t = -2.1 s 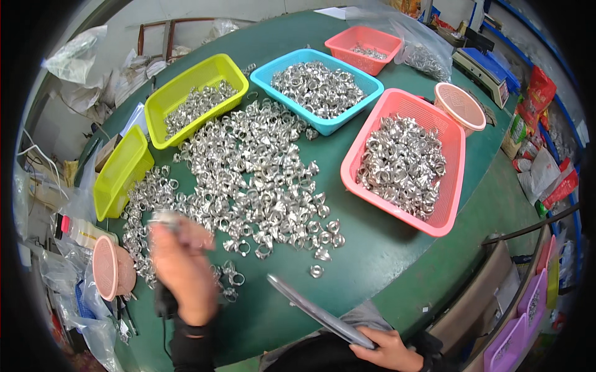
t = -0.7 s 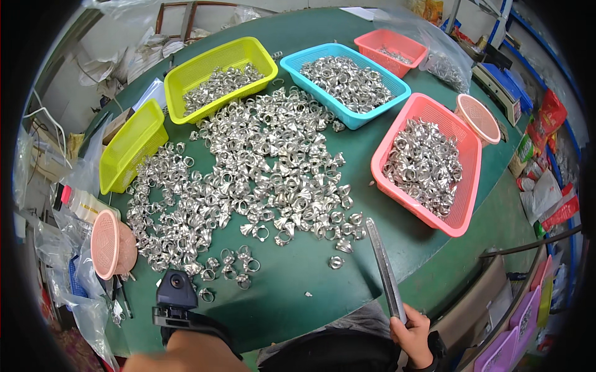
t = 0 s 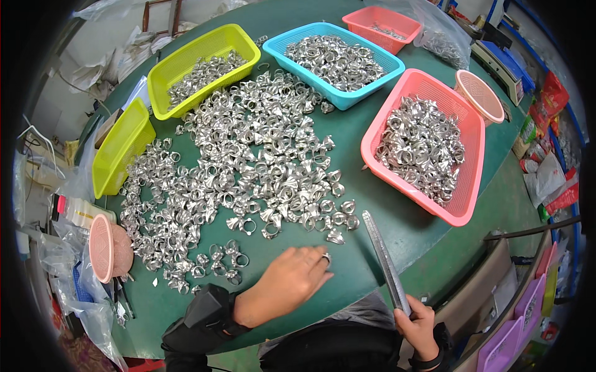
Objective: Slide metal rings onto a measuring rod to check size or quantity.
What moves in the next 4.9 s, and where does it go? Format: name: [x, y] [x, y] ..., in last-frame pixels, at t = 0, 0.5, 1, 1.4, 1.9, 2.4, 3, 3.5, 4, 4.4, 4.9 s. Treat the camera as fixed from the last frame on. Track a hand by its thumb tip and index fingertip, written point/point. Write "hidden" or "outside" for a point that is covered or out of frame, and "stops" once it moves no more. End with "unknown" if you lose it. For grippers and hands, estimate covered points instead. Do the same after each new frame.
tapered metal ring sizing rod: [387, 266] [380, 276] [356, 296] [346, 283] [342, 274] [355, 301] [390, 265] [386, 265] [382, 274] [365, 293] [356, 278]
silver metal ring: [326, 259] [317, 270] [306, 260] [337, 280] [330, 273] [273, 257] hidden hidden hidden hidden hidden
silver metal ring: [335, 237] [335, 237] [335, 237] [335, 237] [335, 237] [335, 237] [335, 237] [340, 243] [324, 246] [317, 262] [349, 278]
left hand: [325, 276]/[327, 261] [317, 282]/[321, 262] [301, 274]/[306, 251] [334, 296]/[337, 275] [330, 294]/[328, 274] [279, 266]/[271, 259] [322, 212]/[316, 200] [339, 255]/[339, 241] [322, 259]/[327, 241] [312, 274]/[319, 244] [343, 295]/[344, 247]
right hand: [393, 313]/[397, 299] [389, 319]/[395, 305] [385, 331]/[389, 316] [370, 322]/[374, 305] [363, 323]/[365, 304] [375, 336]/[378, 321] [398, 311]/[396, 301] [395, 311]/[395, 297] [399, 315]/[399, 302] [390, 324]/[393, 310] [373, 324]/[377, 305]

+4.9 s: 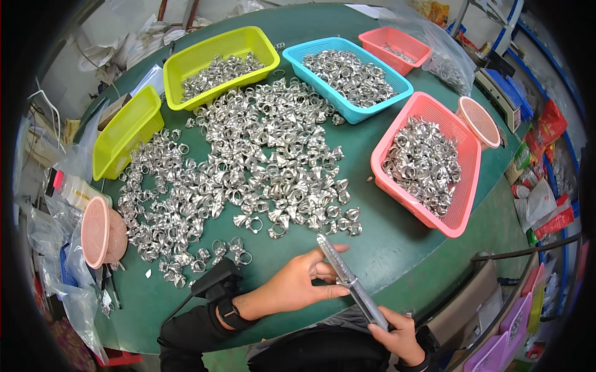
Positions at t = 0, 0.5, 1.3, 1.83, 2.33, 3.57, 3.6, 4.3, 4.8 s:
tapered metal ring sizing rod: [353, 284] [345, 275] [357, 301] [394, 278] [386, 282] [359, 263] [357, 263] [384, 281] [385, 278]
silver metal ring: [348, 282] [337, 276] [259, 212] hidden hidden hidden hidden hidden hidden
silver metal ring: [355, 229] [355, 229] [355, 229] [355, 229] [350, 239] [357, 265] [354, 264] hidden hidden
silver metal ring: [343, 224] [343, 224] [343, 224] [343, 224] hidden hidden hidden hidden [343, 239]
left hand: [344, 297]/[345, 251] [335, 298]/[344, 270] [257, 222]/[263, 211] [371, 160]/[368, 145] [345, 251]/[350, 231] [359, 285]/[361, 261] [360, 281]/[361, 259] [374, 204]/[385, 174] [337, 251]/[343, 229]
right hand: [367, 328]/[371, 310] [362, 324]/[365, 306] [375, 334]/[379, 318] [396, 321]/[398, 307] [397, 321]/[398, 310] [374, 317]/[377, 299] [372, 317]/[376, 300] [391, 325]/[392, 311] [395, 321]/[398, 307]

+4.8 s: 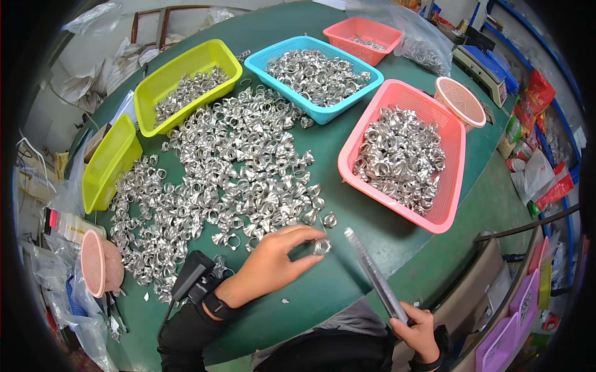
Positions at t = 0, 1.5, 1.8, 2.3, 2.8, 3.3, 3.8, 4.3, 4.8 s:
tapered metal ring sizing rod: [376, 278] [337, 275] [351, 307] [384, 274] [371, 286] [355, 294] [340, 286] [336, 283] [358, 284]
silver metal ring: [321, 246] [332, 283] [236, 209] hidden hidden hidden hidden hidden hidden
silver metal ring: [329, 220] [329, 220] [329, 220] [329, 220] [330, 252] [336, 282] [332, 288] [328, 285] [412, 150]
left hand: [317, 260]/[320, 236] [334, 297]/[329, 283] [247, 217]/[245, 205] [336, 224]/[336, 200] [328, 266]/[333, 240] [334, 295]/[339, 272] [326, 306]/[335, 281] [327, 289]/[328, 279] [375, 177]/[368, 140]
right hand: [390, 321]/[393, 306] [361, 328]/[362, 310] [374, 339]/[372, 325] [391, 323]/[388, 309] [388, 325]/[393, 310] [379, 325]/[384, 310] [363, 331]/[366, 313] [363, 331]/[364, 314] [378, 326]/[376, 313]

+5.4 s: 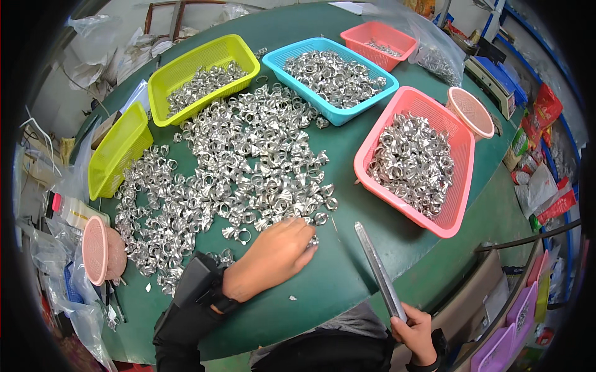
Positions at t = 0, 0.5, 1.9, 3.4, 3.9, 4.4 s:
tapered metal ring sizing rod: [381, 273] [349, 296] [339, 287] [335, 299] [339, 298] [335, 319]
silver metal ring: [313, 240] [299, 252] [320, 283] [314, 286] [319, 286] [316, 311]
left hand: [311, 250]/[312, 236] [290, 258]/[295, 243] [314, 298]/[314, 271] unknown
right hand: [390, 322]/[390, 307] [375, 332]/[378, 315] [362, 335]/[360, 319] [359, 341]/[362, 322] [364, 344]/[365, 326] [361, 362]/[363, 344]

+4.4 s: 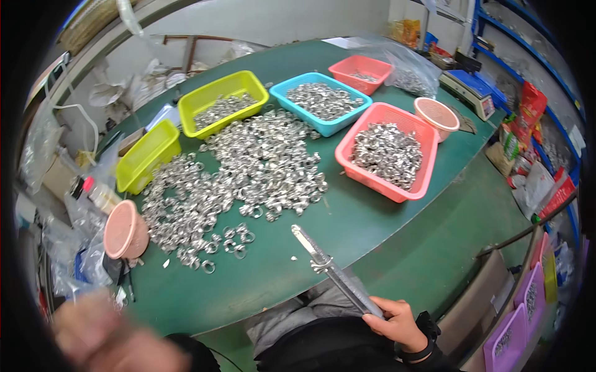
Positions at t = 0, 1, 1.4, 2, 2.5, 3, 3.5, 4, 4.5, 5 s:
tapered metal ring sizing rod: [337, 274] [337, 276] [345, 273] [336, 267] [330, 249] [363, 258] [376, 247] [356, 260] [345, 245] [340, 241]
silver metal ring: [321, 265] [207, 173] [299, 218] [319, 238] [314, 223] [320, 183] hidden hidden hidden hidden
silver metal ring: hidden hidden hidden hidden hidden hidden [324, 198] [320, 212] [341, 235] [334, 230]
left hand: outside/[73, 341] [259, 205]/[254, 202] [304, 232]/[307, 207] [319, 246]/[320, 235] [313, 228]/[316, 221] [318, 193]/[317, 184] [326, 202]/[323, 197] [316, 217]/[321, 203] [336, 245]/[342, 221] [336, 239]/[337, 228]
right hand: [363, 318]/[363, 302] [362, 306]/[367, 289] [370, 298]/[375, 283] [362, 292]/[365, 275] [350, 289]/[351, 275] [373, 296]/[373, 286] [385, 287]/[384, 277] [376, 291]/[380, 278] [364, 284]/[367, 270] [356, 284]/[358, 271]

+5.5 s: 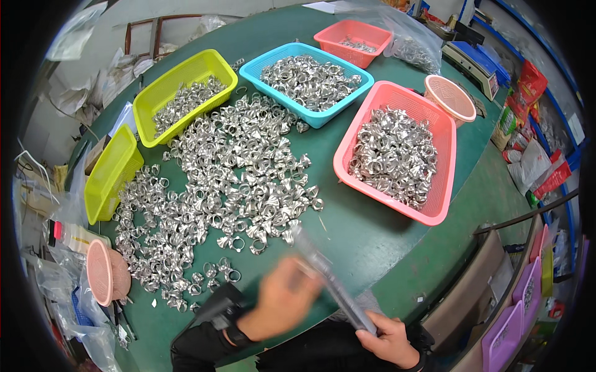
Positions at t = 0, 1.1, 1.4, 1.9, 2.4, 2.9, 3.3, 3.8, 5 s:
tapered metal ring sizing rod: [335, 284] [371, 281] [359, 291] [357, 297] [341, 267] [331, 269] [337, 275] [358, 289] [368, 269]
silver metal ring: [317, 204] [324, 238] [317, 255] [326, 274] [336, 271] [329, 272] [343, 284] [373, 168] hidden
left hand: [317, 275]/[311, 261] [325, 252]/[323, 231] [316, 267]/[323, 242] [322, 288]/[334, 262] [331, 295]/[333, 270] [330, 280]/[327, 270] [347, 293]/[344, 276] [351, 170]/[347, 145] [296, 255]/[299, 230]
right hand: [357, 333]/[357, 314] [387, 320]/[392, 305] [385, 323]/[389, 309] [380, 326]/[385, 312] [359, 320]/[360, 304] [354, 325]/[354, 303] [357, 331]/[362, 307] [376, 329]/[380, 314] [380, 315]/[383, 303]

